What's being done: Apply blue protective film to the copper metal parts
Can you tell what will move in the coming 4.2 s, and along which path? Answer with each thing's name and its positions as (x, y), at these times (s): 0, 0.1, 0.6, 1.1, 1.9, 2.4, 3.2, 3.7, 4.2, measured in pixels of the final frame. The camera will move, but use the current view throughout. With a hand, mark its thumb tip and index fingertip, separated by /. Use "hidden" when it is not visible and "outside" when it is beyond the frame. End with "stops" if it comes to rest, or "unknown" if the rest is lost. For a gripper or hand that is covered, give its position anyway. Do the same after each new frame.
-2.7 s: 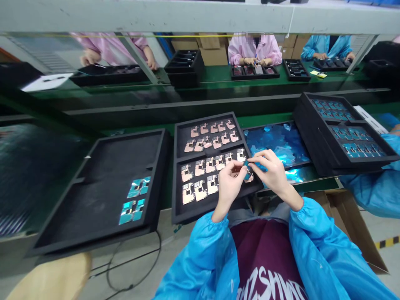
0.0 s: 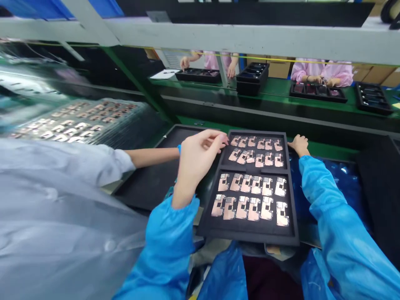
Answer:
copper metal part with blue film: hidden hidden (307, 161) (253, 166) (284, 218) (288, 224) (292, 230) (274, 206) (205, 206)
left hand: (224, 135)/(226, 137) (209, 151)/(214, 153) (245, 182)/(250, 182) (243, 160)/(250, 149) (283, 222)/(283, 215) (288, 226)/(287, 223) (294, 235)/(290, 219) (274, 211)/(271, 202) (207, 213)/(205, 205)
right hand: (284, 142)/(298, 138) (284, 141)/(300, 137) (299, 170)/(304, 147) (253, 173)/(249, 155) (285, 219)/(289, 213) (294, 222)/(290, 226) (298, 230)/(290, 223) (316, 244)/(307, 241) (326, 179)/(322, 177)

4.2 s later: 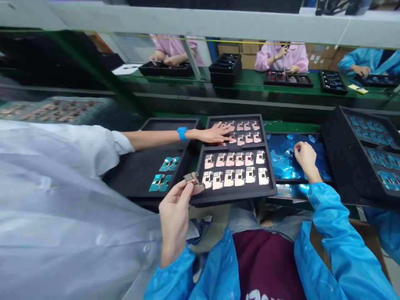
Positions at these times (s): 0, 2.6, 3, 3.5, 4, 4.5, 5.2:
copper metal part with blue film: (192, 178) (226, 186) (245, 173) (254, 172) stops
left hand: (194, 181)/(192, 179) (228, 183)/(226, 184) (246, 170)/(242, 171) (257, 174)/(255, 169) (256, 172)/(254, 168) unknown
right hand: (297, 148)/(294, 148) (287, 149)/(283, 148) unknown

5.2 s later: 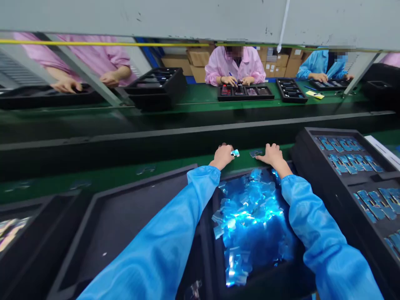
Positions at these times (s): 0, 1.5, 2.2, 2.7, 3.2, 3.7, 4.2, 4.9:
copper metal part with blue film: hidden (258, 152) outside outside outside outside outside outside
copper metal part with blue film: (256, 153) (227, 156) (153, 297) outside outside outside outside outside
copper metal part with blue film: (235, 153) (228, 164) outside outside outside outside outside outside
left hand: (232, 158)/(234, 155) (231, 162)/(233, 156) outside/(162, 286) outside outside outside/(137, 299) outside outside
right hand: (256, 158)/(265, 149) (256, 155)/(263, 141) outside/(131, 293) outside outside outside outside outside

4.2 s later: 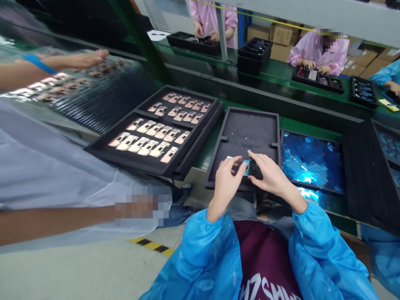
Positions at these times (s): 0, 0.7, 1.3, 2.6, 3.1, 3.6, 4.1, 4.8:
copper metal part with blue film: (251, 167) (273, 171) (277, 173) (271, 155) stops
copper metal part with blue film: (246, 167) (251, 166) (251, 166) (247, 168) (263, 170) (265, 170) (258, 167) (258, 152)
copper metal part with blue film: (238, 161) (229, 164) stops
left hand: (244, 163)/(243, 158) (276, 175)/(276, 171) (281, 171)/(280, 169) (247, 175)/(247, 162) (256, 171)/(256, 171) (264, 175)/(261, 171) (256, 169)/(252, 165) (258, 150)/(256, 149)
right hand: (251, 176)/(245, 152) (281, 167)/(276, 168) (286, 187)/(276, 180) (251, 172)/(248, 161) (260, 172)/(263, 172) (269, 170)/(265, 167) (269, 185)/(258, 183) (319, 161)/(318, 158)

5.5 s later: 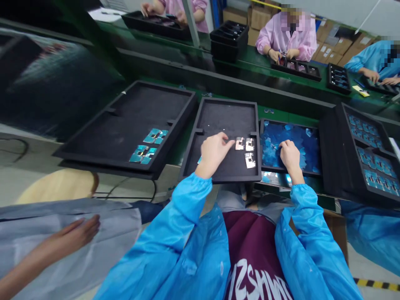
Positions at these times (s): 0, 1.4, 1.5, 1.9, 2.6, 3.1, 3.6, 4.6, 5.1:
copper metal part with blue film: (200, 160) (274, 144) (272, 148) (267, 157) (257, 158) (233, 158) (239, 161) (236, 152) hidden
copper metal part with blue film: hidden hidden hidden hidden hidden hidden hidden (271, 105) (244, 150)
left hand: (230, 143)/(226, 143) (269, 150)/(267, 147) (268, 149)/(266, 149) (264, 156)/(262, 153) (254, 158)/(253, 154) (233, 157)/(227, 150) (236, 161)/(235, 158) (236, 136)/(239, 136) (244, 149)/(245, 147)
right hand: (284, 148)/(279, 147) (269, 145)/(269, 147) (271, 146)/(269, 148) (271, 150)/(265, 152) (260, 170)/(251, 169) (282, 152)/(280, 150) (281, 145)/(277, 144) (267, 114)/(272, 95) (242, 148)/(245, 144)

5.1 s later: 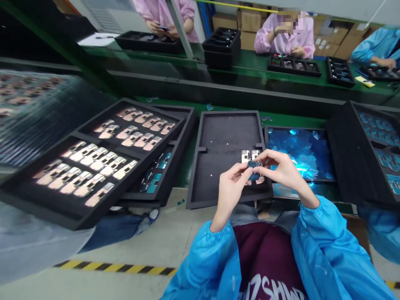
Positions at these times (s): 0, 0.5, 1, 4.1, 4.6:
copper metal part with blue film: (254, 169) (254, 177) (256, 179) (234, 159) (234, 159)
copper metal part with blue film: hidden hidden hidden (303, 190) (268, 188)
left hand: (254, 168)/(254, 165) (256, 177)/(256, 175) (259, 181)/(258, 173) unknown
right hand: (252, 169)/(254, 163) (256, 173)/(255, 173) (263, 173)/(259, 172) (305, 197)/(299, 195) (276, 180)/(272, 182)

